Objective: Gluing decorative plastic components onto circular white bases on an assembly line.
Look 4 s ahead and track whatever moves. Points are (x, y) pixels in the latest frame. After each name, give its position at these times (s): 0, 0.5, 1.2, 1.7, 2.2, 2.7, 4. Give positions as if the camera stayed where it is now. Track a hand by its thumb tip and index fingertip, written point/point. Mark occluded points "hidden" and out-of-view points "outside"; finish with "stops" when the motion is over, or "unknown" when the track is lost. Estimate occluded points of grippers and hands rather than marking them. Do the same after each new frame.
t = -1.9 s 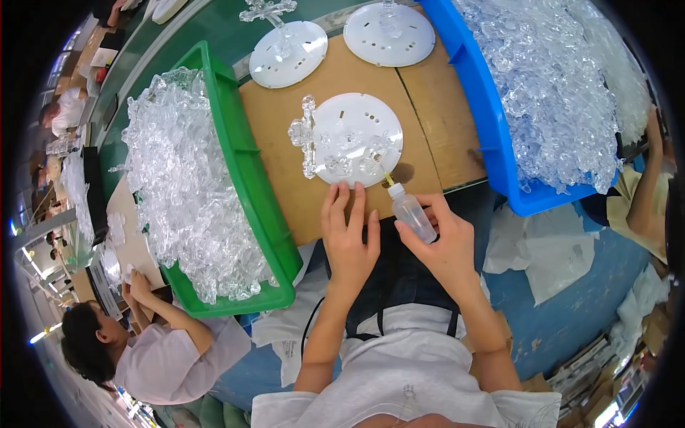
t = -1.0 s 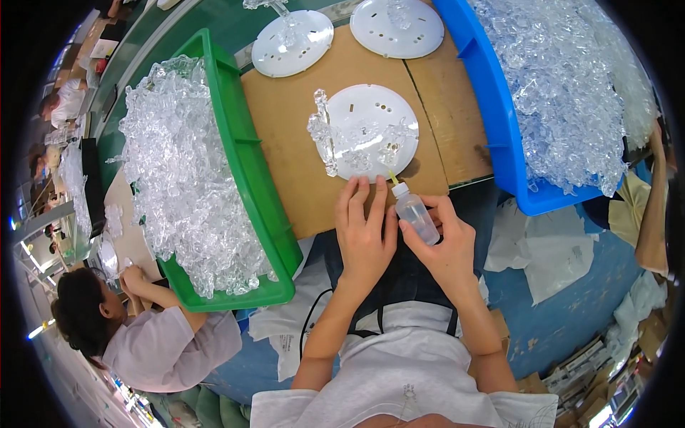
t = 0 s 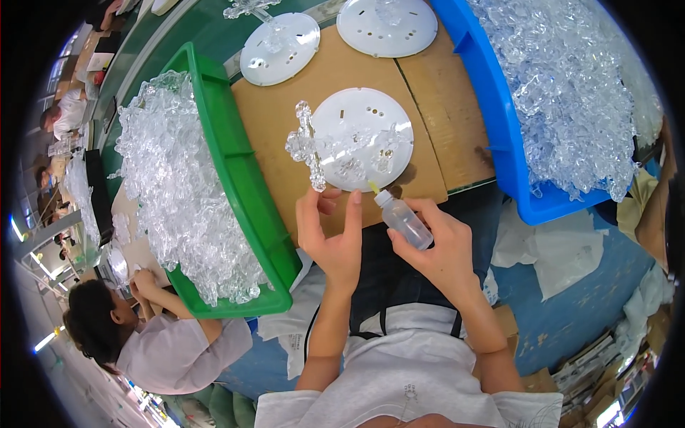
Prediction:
small glue bottle with yellow nozzle: (405, 221) (410, 218) (410, 211) (414, 210) (411, 220) (420, 227) (427, 236)
white round base with clear cross: (362, 139) (360, 140) (357, 142) (358, 143) (359, 142) (372, 139) (386, 138)
left hand: (352, 195)/(325, 178) (349, 185)/(329, 164) (338, 188)/(320, 171) (341, 189)/(323, 168) (330, 196)/(320, 174) (368, 211)/(366, 187) (392, 172)/(393, 154)
right hand: (395, 233)/(407, 205) (397, 230)/(410, 202) (395, 231)/(407, 199) (399, 229)/(411, 197) (397, 236)/(409, 208) (415, 234)/(426, 213) (417, 239)/(428, 219)

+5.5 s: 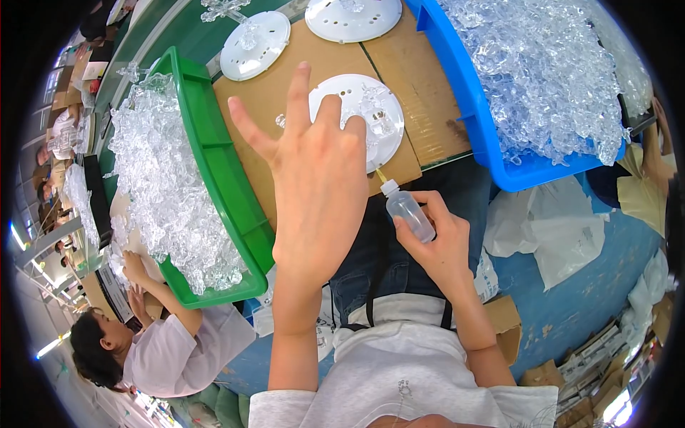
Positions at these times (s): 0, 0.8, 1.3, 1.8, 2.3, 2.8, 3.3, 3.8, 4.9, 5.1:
small glue bottle with yellow nozzle: (408, 213) (408, 211) (431, 105) (429, 109) (429, 109) (429, 109) (429, 109) (429, 109) (445, 115) (435, 108)
white round base with clear cross: (361, 120) (361, 120) (361, 120) (361, 120) outside hidden hidden hidden hidden hidden
white round base with clear cross: hidden (168, 31) (168, 31) (168, 31) (168, 31) (168, 31) outside (309, 121) (304, 126) (304, 126)
left hand: (341, 144)/(345, 146) (341, 143)/(341, 149) (302, 214)/(303, 194) (304, 175)/(299, 158) (313, 174)/(307, 157) (316, 184)/(308, 163) (319, 177)/(311, 159) (399, 197)/(381, 174) (462, 130)/(449, 94) (454, 121)/(435, 81)
right hand: (400, 220)/(410, 199) (401, 218)/(411, 194) (416, 117)/(446, 92) (352, 196)/(360, 135) unknown

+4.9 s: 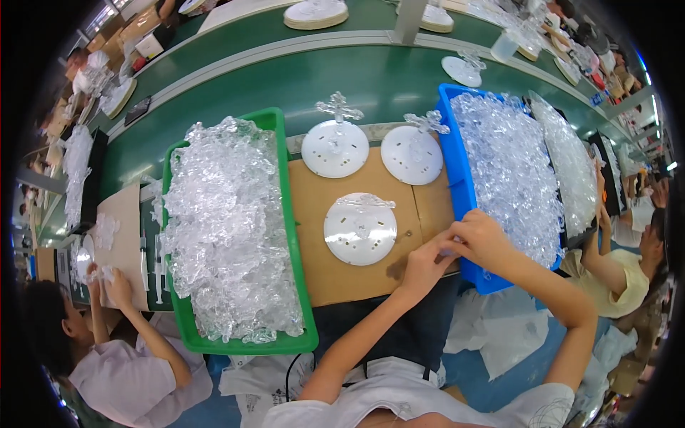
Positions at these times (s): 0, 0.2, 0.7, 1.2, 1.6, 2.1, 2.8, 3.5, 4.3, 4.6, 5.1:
small glue bottle with yellow nozzle: (449, 247) (447, 243) (434, 238) (433, 217) (433, 217) (426, 219) stops
white round base with clear cross: (360, 229) (360, 229) (360, 229) (360, 229) (360, 229) (360, 229) (360, 229) (366, 247) stops
clear plastic figurine: hidden hidden hidden hidden hidden hidden (268, 151) (394, 260) (359, 255) stops
left hand: (454, 256)/(453, 233) (451, 250)/(447, 223) (437, 251)/(438, 224) (430, 226)/(423, 205) (361, 268)/(338, 245) (368, 274)/(343, 252) (380, 283)/(351, 263) (392, 303)/(383, 275) (388, 300)/(377, 269) (389, 299)/(377, 268) (390, 297)/(383, 269)
right hand: (447, 251)/(453, 236) (455, 254)/(460, 233) (435, 248)/(441, 234) (430, 222)/(443, 212) (449, 224)/(448, 204) (379, 136)/(368, 120) (271, 152)/(283, 132) (408, 262)/(403, 253) (359, 264)/(368, 251) (356, 258)/(364, 248) (363, 262)/(371, 250)

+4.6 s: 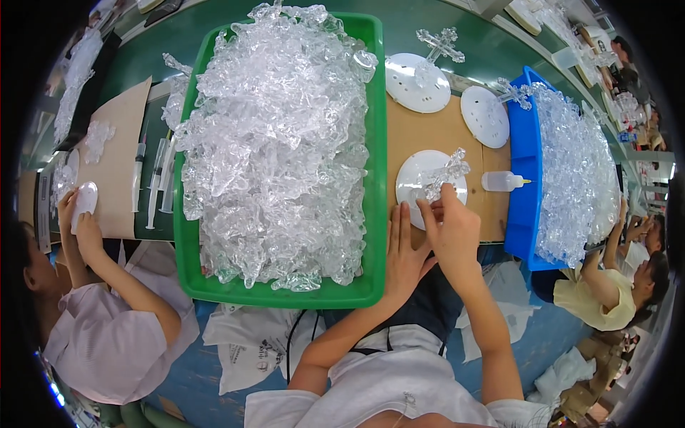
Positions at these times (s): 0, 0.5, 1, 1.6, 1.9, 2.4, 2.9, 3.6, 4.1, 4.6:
clear plastic figurine: (433, 193) (432, 198) (437, 197) (447, 202) (450, 200) (438, 198) (441, 195) stops
left hand: (434, 255)/(435, 219) (437, 254)/(438, 222) (436, 250)/(441, 221) (439, 249)/(442, 219) (440, 250)/(447, 220) (428, 241)/(419, 210) (446, 245)/(444, 209) (429, 241)/(437, 221) (430, 240)/(445, 216) (442, 249)/(443, 218)
right hand: (423, 202)/(433, 193) (429, 208)/(441, 197) (425, 207)/(439, 197) (437, 207)/(452, 196) (441, 206)/(453, 196) (425, 205)/(440, 200) (431, 203)/(445, 191) stops

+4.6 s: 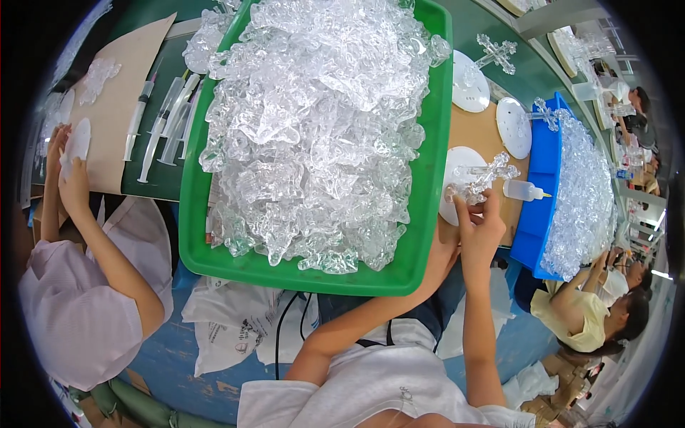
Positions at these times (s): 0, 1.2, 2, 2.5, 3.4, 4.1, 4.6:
white round base with clear cross: (463, 186) (479, 192) (473, 193) (470, 179) (462, 185) stops
white round base with clear cross: hidden (462, 28) (462, 28) (462, 28) (515, 41) (489, 126) (489, 126)
clear plastic figurine: (466, 194) (484, 213) (485, 209) (467, 187) (463, 197) stops
left hand: (458, 245)/(464, 215) (459, 217)/(451, 184) (460, 225)/(460, 198) (446, 248)/(437, 205) (431, 232)/(424, 197) (423, 238)/(418, 204) unknown
right hand: (459, 199)/(475, 191) (480, 217)/(486, 197) (473, 218)/(488, 203) (447, 194)/(462, 183) (550, 38)/(554, 39) (534, 120)/(537, 98) (567, 191)/(570, 175)

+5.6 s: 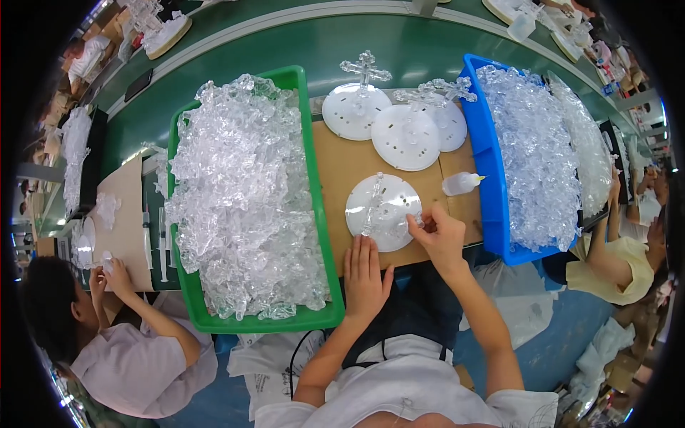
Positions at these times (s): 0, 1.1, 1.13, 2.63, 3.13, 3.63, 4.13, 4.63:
small glue bottle with yellow nozzle: (460, 184) (460, 184) (460, 184) (460, 184) (460, 184) (460, 184) (460, 183) (438, 259)
small clear plastic ornament: (420, 221) (406, 227) (407, 228) (414, 218) (431, 213) (419, 216) (400, 215) (396, 217)
left hand: (391, 266)/(373, 240) (395, 268)/(387, 241) (394, 268)/(387, 241) (398, 270)/(386, 240) (420, 264)/(409, 235) (415, 262)/(412, 230) (395, 260)/(394, 230) (393, 262)/(391, 229)
right hand: (408, 219)/(424, 220) (403, 230)/(411, 221) (403, 230)/(411, 221) (409, 225)/(417, 215) (418, 226)/(434, 208) (440, 232)/(461, 204) (448, 192)/(469, 182) (426, 261)/(438, 248)

